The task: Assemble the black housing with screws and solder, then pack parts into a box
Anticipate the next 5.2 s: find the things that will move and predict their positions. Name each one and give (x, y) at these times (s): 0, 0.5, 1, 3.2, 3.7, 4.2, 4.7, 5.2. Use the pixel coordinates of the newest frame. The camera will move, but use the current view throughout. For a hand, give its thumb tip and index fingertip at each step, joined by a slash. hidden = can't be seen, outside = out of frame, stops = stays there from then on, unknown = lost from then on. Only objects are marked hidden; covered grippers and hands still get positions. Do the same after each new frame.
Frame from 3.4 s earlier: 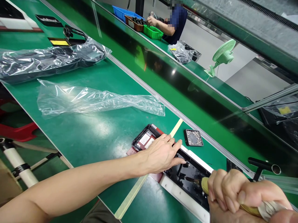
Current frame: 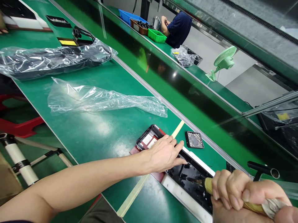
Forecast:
corded soldering iron with yellow handle: (229, 195) (229, 194) (229, 194) hidden (240, 182) (236, 178) stops
right hand: outside/(249, 206) (293, 215)/(248, 205) (293, 214)/(246, 204) unknown

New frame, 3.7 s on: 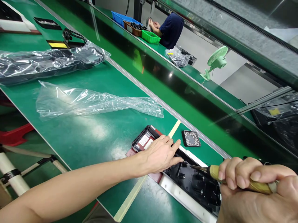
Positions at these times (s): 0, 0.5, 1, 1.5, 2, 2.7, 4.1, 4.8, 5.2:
corded soldering iron with yellow handle: (233, 177) (229, 174) (227, 173) (227, 173) (225, 170) (237, 173) (241, 173) stops
left hand: (183, 161)/(180, 141) (183, 160)/(180, 141) (182, 160)/(179, 141) (183, 160)/(180, 141) (182, 160)/(180, 141) (181, 160)/(180, 142) (179, 159)/(180, 142) (181, 157)/(181, 142) (211, 147)/(207, 148)
right hand: (277, 171)/(260, 183) (269, 167)/(253, 176) (265, 166)/(251, 176) (259, 167)/(249, 177) (261, 159)/(242, 172) (263, 155)/(239, 172) (254, 156)/(234, 171) (250, 154)/(232, 170) (247, 151)/(228, 165)

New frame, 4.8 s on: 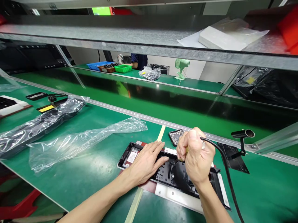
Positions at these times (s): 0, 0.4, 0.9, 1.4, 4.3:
left hand: (167, 158)/(166, 144) (168, 139)/(176, 140) (175, 127)/(191, 131) (180, 121)/(204, 136) (182, 128)/(188, 145)
right hand: (189, 132)/(186, 150) (188, 131)/(184, 148) (184, 132)/(174, 128) (185, 131)/(174, 132) (179, 132)/(176, 139)

